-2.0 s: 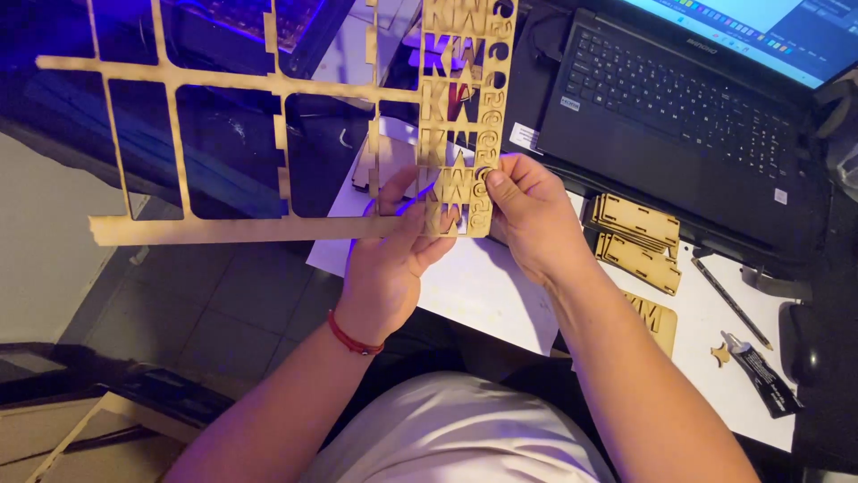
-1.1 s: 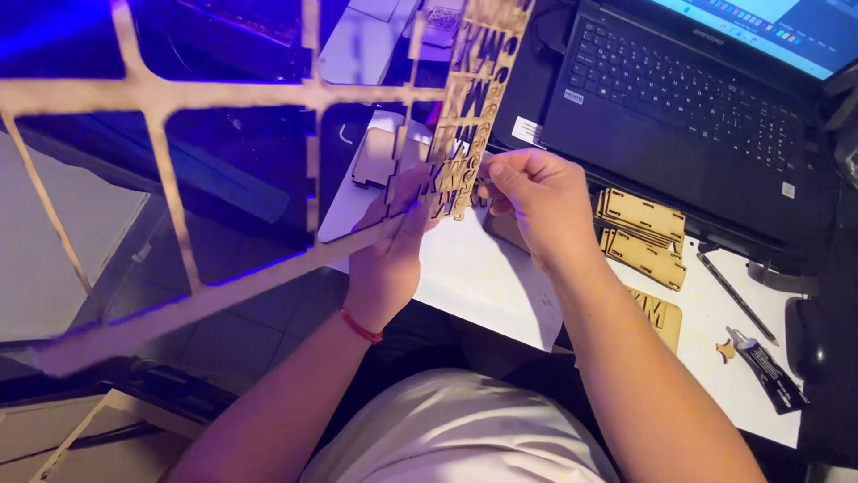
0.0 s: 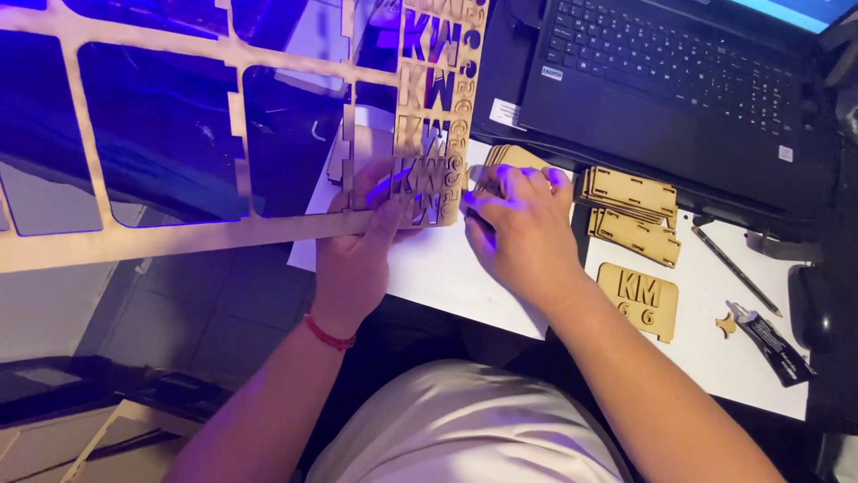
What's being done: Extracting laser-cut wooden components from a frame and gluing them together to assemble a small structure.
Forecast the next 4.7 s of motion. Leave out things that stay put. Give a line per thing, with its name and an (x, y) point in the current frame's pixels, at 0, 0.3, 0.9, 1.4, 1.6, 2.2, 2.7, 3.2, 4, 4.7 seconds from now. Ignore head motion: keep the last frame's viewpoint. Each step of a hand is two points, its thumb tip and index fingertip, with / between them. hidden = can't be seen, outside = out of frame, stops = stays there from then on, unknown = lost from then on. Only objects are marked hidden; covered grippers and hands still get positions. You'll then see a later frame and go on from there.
laser-cut wooden frame sheet: (241, 56) (270, 77) (268, 99) (266, 129) (277, 143) (245, 96) (243, 130) (267, 111) (313, 75) (283, 89)
black pencil: (736, 270) (736, 270) (736, 270) (736, 270) (736, 270) (736, 270) (736, 270) (736, 270) (738, 267) (508, 280)
left hand: (406, 191)/(403, 164) (409, 220)/(409, 191) (424, 258)/(426, 236) (406, 252)/(407, 220) (418, 244)/(411, 214) (402, 211)/(389, 177) (416, 249)/(424, 204) (332, 228)/(328, 189) (348, 202)/(368, 177) (333, 211)/(346, 204)
right hand: (470, 224)/(468, 207) (477, 230)/(482, 200) (620, 293)/(616, 269) (606, 322)/(605, 299) (483, 304)/(476, 256) (456, 266)/(446, 227) (467, 255)/(474, 233) (477, 236)/(462, 217) (738, 279)/(732, 262) (479, 259)/(465, 256)

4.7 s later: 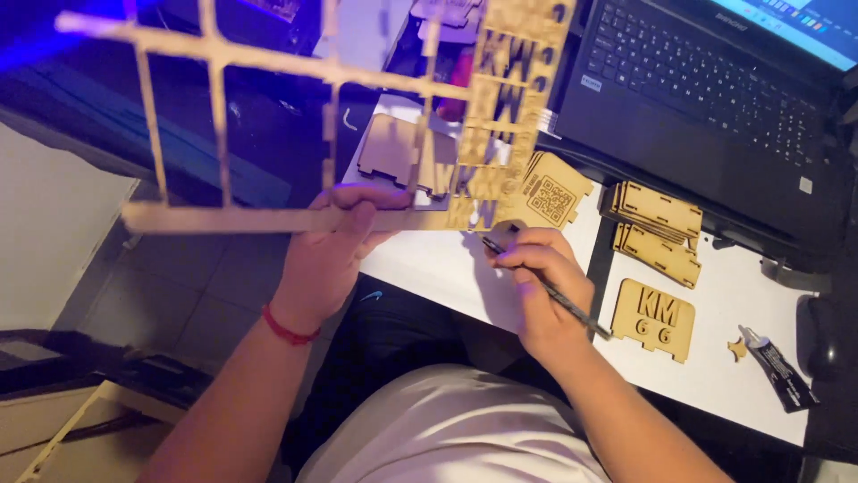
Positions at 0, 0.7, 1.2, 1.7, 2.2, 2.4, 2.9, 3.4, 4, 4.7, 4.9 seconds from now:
laser-cut wooden frame sheet: (331, 70) (310, 85) (328, 82) (339, 78) (341, 76) (340, 77) (343, 76) (340, 76) (342, 79) (348, 77) (317, 75)
black pencil: (547, 288) (553, 280) (554, 256) (530, 261) (528, 261) (526, 262) (517, 261) (532, 259) (509, 253) (560, 248) (608, 261)
right hand: (519, 265)/(502, 260) (512, 254)/(498, 248) (498, 240)/(501, 233) (474, 241)/(479, 236) (476, 239)/(481, 237) (476, 239)/(481, 235) (472, 240)/(475, 235) (480, 236)/(483, 234) (461, 221)/(464, 218) (510, 217)/(511, 220) (562, 225)/(560, 229)

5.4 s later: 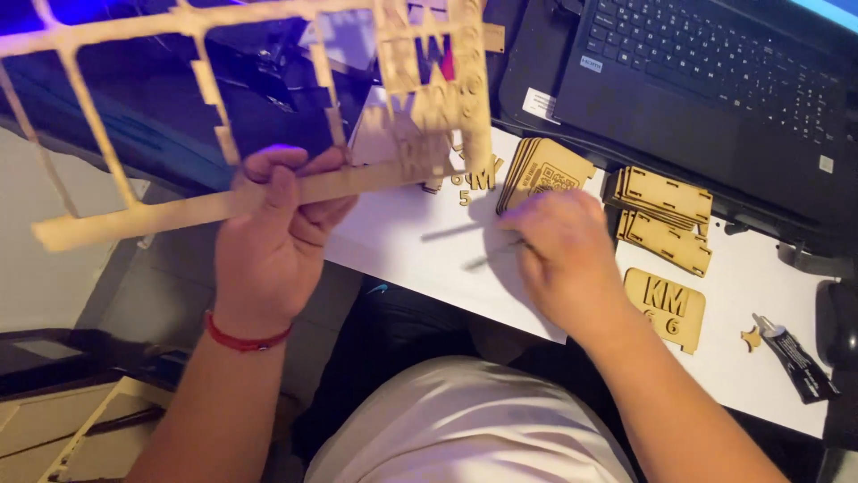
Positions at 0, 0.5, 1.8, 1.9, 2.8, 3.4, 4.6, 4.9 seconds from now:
laser-cut wooden frame sheet: (190, 20) (192, 33) (466, 105) stops
black pencil: (516, 246) (464, 238) (541, 335) (536, 332) (802, 372) (744, 343) stops
black glue tube: (795, 360) (795, 360) (795, 360) (795, 360) (795, 360) (805, 363) outside outside
small wooden number 5: (464, 197) hidden (548, 310) (545, 309) (575, 367) (594, 404) outside (854, 464)
left hand: (282, 173)/(295, 162) (283, 182)/(298, 168) (459, 243)/(474, 255) (454, 248)/(465, 257) (538, 310)/(546, 300) (576, 407)/(586, 395) (811, 464)/(839, 439) (802, 466)/(837, 439)
right hand: (535, 247)/(505, 225) (467, 232)/(479, 234) (553, 321)/(545, 307) (542, 318)/(548, 315) (821, 411)/(813, 365) (811, 376)/(823, 347) outside outside

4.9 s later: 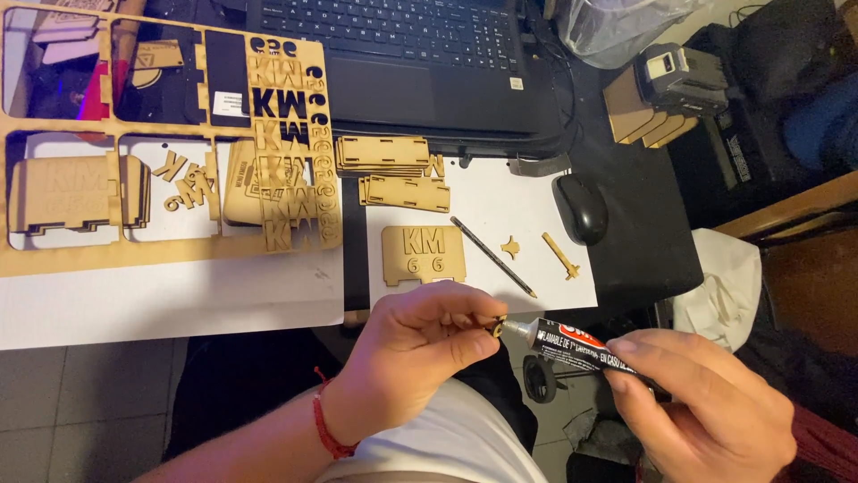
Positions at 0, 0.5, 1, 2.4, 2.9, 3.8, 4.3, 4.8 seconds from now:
black glue tube: (597, 353) (613, 369) (654, 371) (616, 392) (632, 387) (623, 402) (624, 404) (621, 392)
small wooden number 5: (496, 326) (503, 330) (501, 329) (504, 335) (503, 338) stops
left hand: (493, 344)/(497, 310) (499, 351)/(504, 313) (499, 349)/(499, 315) (500, 352)/(503, 317) (502, 354)/(500, 324) stops
right hand: (610, 362)/(619, 347) (612, 379)/(699, 350) (656, 386)/(644, 345) (621, 396)/(609, 361) (636, 395)/(620, 356) (626, 406)/(611, 369) (628, 404)/(612, 369) (628, 393)/(609, 359)

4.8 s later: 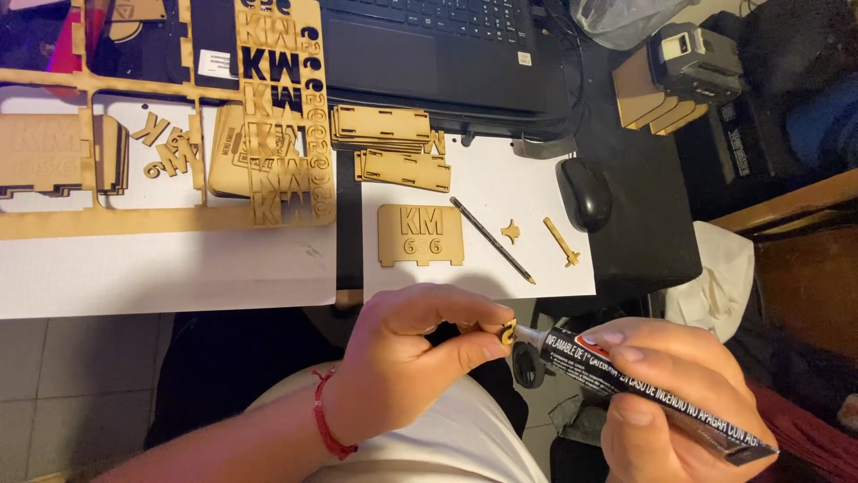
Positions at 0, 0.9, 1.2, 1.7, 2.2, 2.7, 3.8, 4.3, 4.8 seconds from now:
black glue tube: (637, 388) (631, 382) (638, 380) (716, 362) (710, 337) (640, 366) (570, 313) (589, 341) (585, 357)
small wooden number 5: (508, 331) (507, 329) (507, 326) (512, 336) (513, 322) (515, 325) (509, 314) (517, 312) (525, 309)
left hand: (506, 346)/(504, 318) (503, 349)/(501, 316) (501, 347)/(499, 313) (507, 353)/(507, 324) (509, 337)/(509, 315) (510, 341)/(505, 317) (503, 332)/(498, 300) (510, 323)/(513, 303) (525, 331)/(519, 299)
right hand: (643, 388)/(622, 352) (626, 383)/(614, 346) (634, 379)/(626, 345) (730, 379)/(713, 334) (722, 346)/(742, 328) (637, 367)/(641, 347) (581, 331)/(588, 305) (594, 362)/(623, 362) (578, 379)/(618, 390)

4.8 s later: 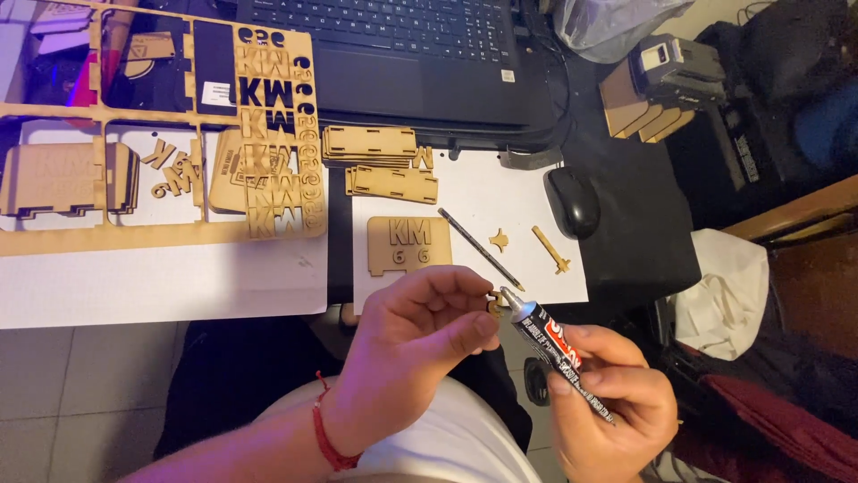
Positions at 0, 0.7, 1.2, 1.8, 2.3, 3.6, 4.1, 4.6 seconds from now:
black glue tube: (560, 353) (586, 352) (577, 326) (562, 230) (539, 202) (535, 204) (530, 201) (525, 226)
small wooden number 5: (495, 303) (505, 318) (484, 298) (441, 274) (412, 258) (420, 249) stops
left hand: (494, 324)/(490, 295) (501, 332)/(504, 308) (478, 318)/(477, 287) (350, 266)/(354, 257) (408, 264)/(416, 253) (417, 253)/(424, 241) (405, 249)/(410, 220) (403, 253)/(414, 210)
right hand: (554, 375)/(593, 384) (594, 382)/(636, 380) (600, 332)/(594, 308) (568, 244)/(581, 232) (548, 219)/(531, 215) (545, 218)/(532, 219) (549, 223)/(537, 217) (545, 243)/(539, 224)

